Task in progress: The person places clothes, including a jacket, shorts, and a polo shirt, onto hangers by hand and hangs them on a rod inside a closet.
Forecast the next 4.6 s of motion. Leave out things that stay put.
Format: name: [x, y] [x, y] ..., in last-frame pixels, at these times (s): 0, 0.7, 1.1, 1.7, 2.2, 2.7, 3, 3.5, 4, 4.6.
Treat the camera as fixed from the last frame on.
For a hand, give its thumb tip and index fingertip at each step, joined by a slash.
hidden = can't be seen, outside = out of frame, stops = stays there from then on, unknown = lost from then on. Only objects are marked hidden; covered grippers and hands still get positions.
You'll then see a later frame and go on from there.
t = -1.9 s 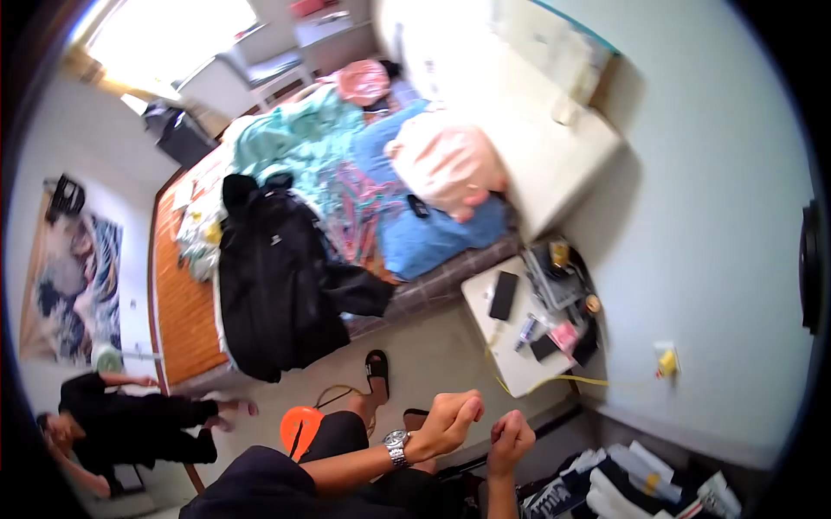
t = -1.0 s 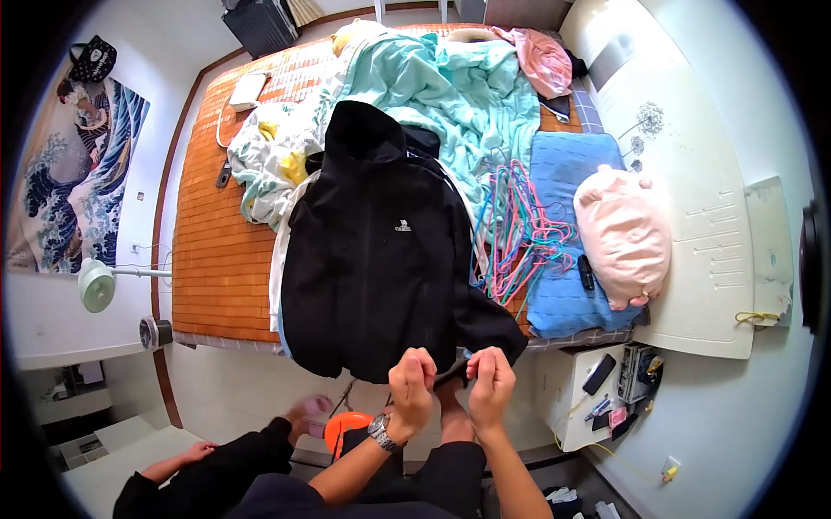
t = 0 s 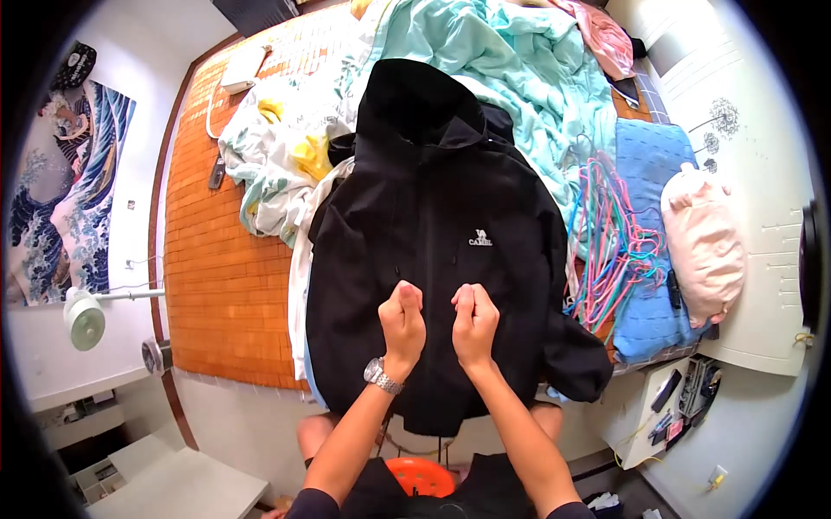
black hooded jacket: [435, 266] [435, 266] [435, 266] [435, 266] [435, 266] [435, 266] [435, 266] [435, 266] [419, 281] [422, 266]
green plastic hanger: hidden hidden hidden [600, 236] [617, 245] [626, 259] [457, 256] [453, 271] stops
left hand: [402, 283]/[415, 307] [424, 299]/[421, 308] [427, 300]/[421, 310] [430, 295]/[420, 304] [426, 291]/[416, 302] [426, 292]/[418, 301] [423, 294]/[419, 289] [331, 307]/[307, 287] [287, 366]/[289, 344] [212, 331]/[209, 321]
right hand: [467, 286]/[459, 302] [430, 306]/[437, 313] [434, 310]/[440, 317] [586, 283]/[613, 276] [588, 293]/[627, 282] [585, 301]/[627, 294] [453, 313]/[481, 286] [453, 323]/[476, 307] stops

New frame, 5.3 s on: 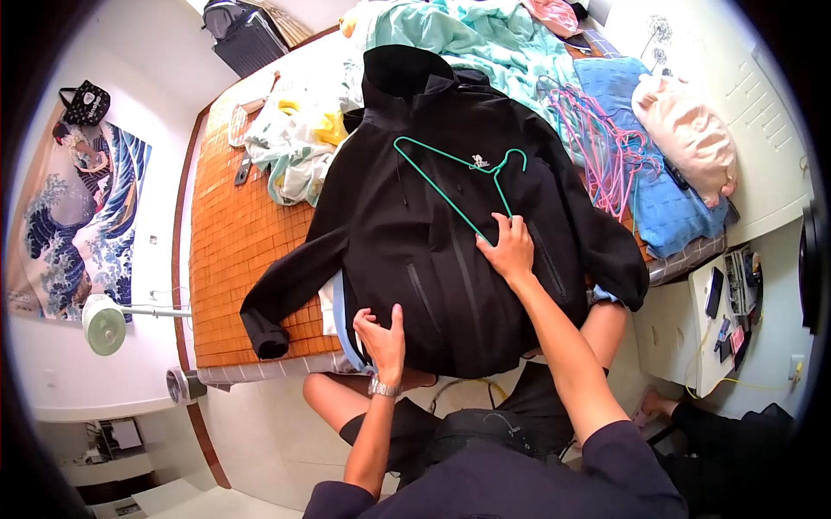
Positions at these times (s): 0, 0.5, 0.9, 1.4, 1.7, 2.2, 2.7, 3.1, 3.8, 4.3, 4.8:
black hooded jacket: [448, 221] [447, 226] [445, 225] [448, 225] [449, 224] [447, 221] [449, 234] [447, 244] [447, 244] [449, 249] [454, 263]
green plastic hanger: [467, 182] [469, 186] [471, 194] [472, 193] [471, 192] [471, 191] [471, 200] [480, 233] [470, 200] [471, 206] [477, 242]
left hand: [397, 308]/[367, 310] [375, 339]/[376, 347] [317, 339]/[301, 337] [256, 337]/[231, 336] [249, 368]/[251, 359] [422, 302]/[398, 271] [443, 317]/[424, 287] [428, 359]/[409, 328] [422, 265]/[411, 238] [424, 269]/[411, 242] [429, 313]/[416, 285]
right hand: [480, 237]/[498, 215] [481, 241]/[499, 219] [485, 247]/[502, 225] [486, 245]/[503, 225] [486, 245]/[503, 224] [485, 244]/[502, 224] [487, 253]/[504, 231] [497, 289]/[513, 265] [487, 253]/[504, 226] [487, 258]/[498, 226] [494, 299]/[508, 267]

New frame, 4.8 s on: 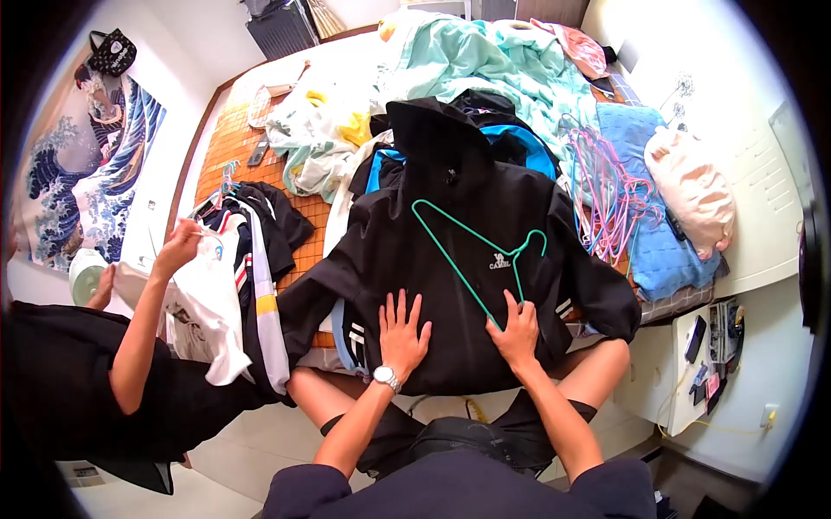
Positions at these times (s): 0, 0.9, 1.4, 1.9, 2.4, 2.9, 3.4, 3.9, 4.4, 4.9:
black hooded jacket: [457, 279] [460, 266] [461, 263] [456, 261] [462, 273] [464, 281] [468, 276] stops
green plastic hanger: [483, 262] [504, 170] [464, 166] [440, 189] [457, 235] [448, 235] [447, 216] [438, 218] [437, 232] [440, 240]
left hand: [427, 323]/[418, 295] [421, 187]/[408, 190] [436, 177]/[429, 170] [428, 201]/[409, 188] [433, 232]/[412, 235] [403, 233]/[398, 234] [398, 219]/[392, 225] [400, 221]/[397, 220] [417, 242]/[411, 239] [407, 252]/[406, 246]
right hand: [490, 319]/[508, 290] [561, 214]/[558, 161] [536, 176]/[500, 137] [482, 192]/[458, 171] [481, 224]/[456, 230] [501, 222]/[495, 214] [541, 206]/[533, 203] [542, 186]/[533, 175] [542, 196]/[533, 186] [546, 202]/[539, 195]

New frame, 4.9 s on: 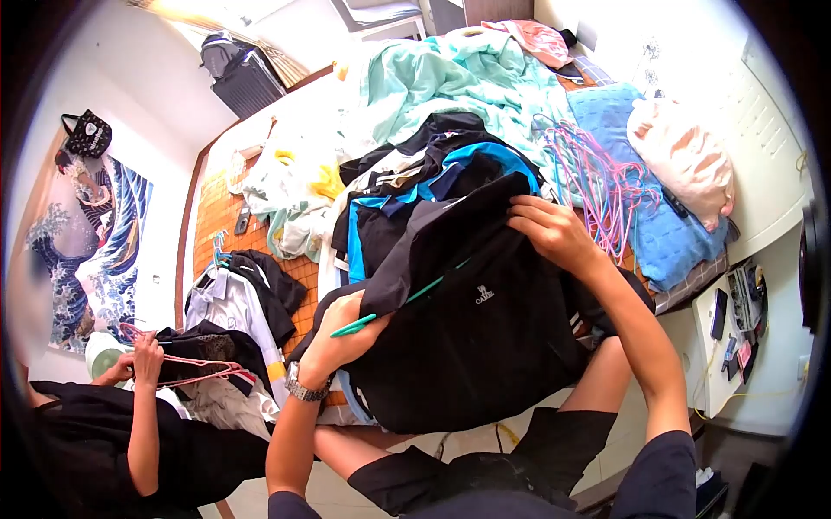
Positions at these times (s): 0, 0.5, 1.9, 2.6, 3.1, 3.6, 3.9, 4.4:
black hooded jacket: [461, 318] [458, 314] [457, 320] [457, 364] [460, 353] [494, 278] [588, 307] [723, 412]
green plastic hanger: [418, 293] [406, 287] [414, 316] [466, 297] [439, 220] [482, 222] [591, 400] [731, 493]
left hand: [386, 313]/[385, 306] [397, 352]/[391, 343] [411, 345]/[406, 317] [429, 325]/[441, 306] [370, 320]/[359, 315] [400, 313]/[395, 294] [462, 455]/[399, 434] outside
right hand: [525, 225]/[515, 220] [507, 232]/[497, 223] [489, 232]/[479, 226] [486, 285]/[487, 267] [510, 286]/[516, 266] [553, 269]/[562, 259] [652, 378]/[666, 345] [729, 478]/[750, 467]

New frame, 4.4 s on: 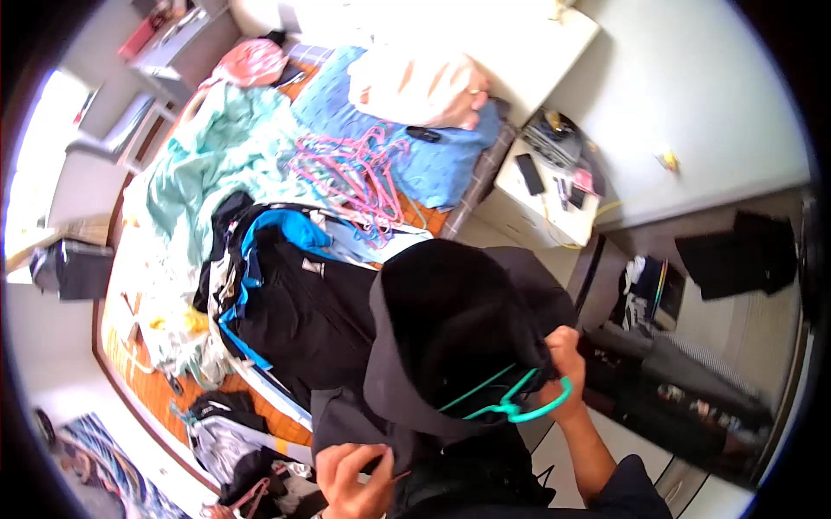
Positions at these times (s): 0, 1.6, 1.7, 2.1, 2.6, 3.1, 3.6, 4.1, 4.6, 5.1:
black hooded jacket: [448, 363] hidden hidden [736, 264] [747, 271] [749, 261] [771, 261] [776, 269] [771, 249] [760, 251]
green plastic hanger: [500, 400] hidden hidden [740, 296] [753, 300] [759, 289] [793, 292] [802, 301] [798, 270] [797, 268]

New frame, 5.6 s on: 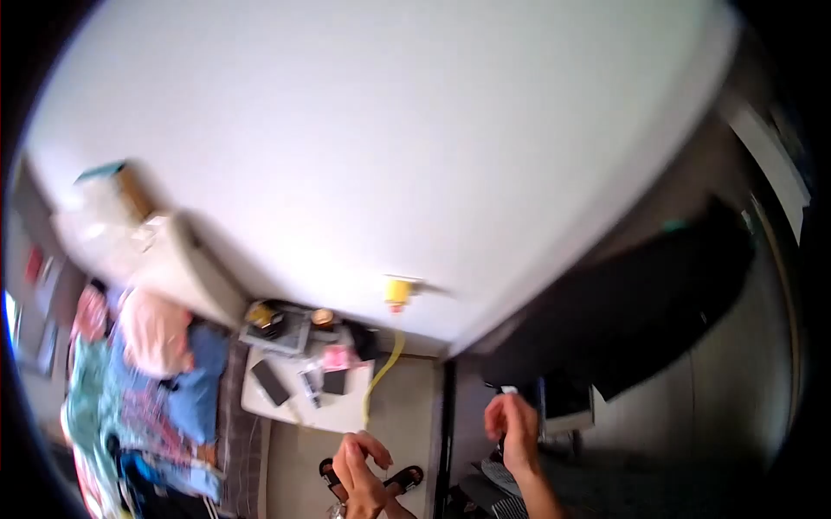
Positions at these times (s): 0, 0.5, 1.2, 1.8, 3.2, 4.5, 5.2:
left hand: [347, 442]/[376, 454] outside outside outside outside outside outside
right hand: [517, 395]/[498, 412] [250, 481]/[265, 497] outside [160, 513]/[170, 518] outside outside outside

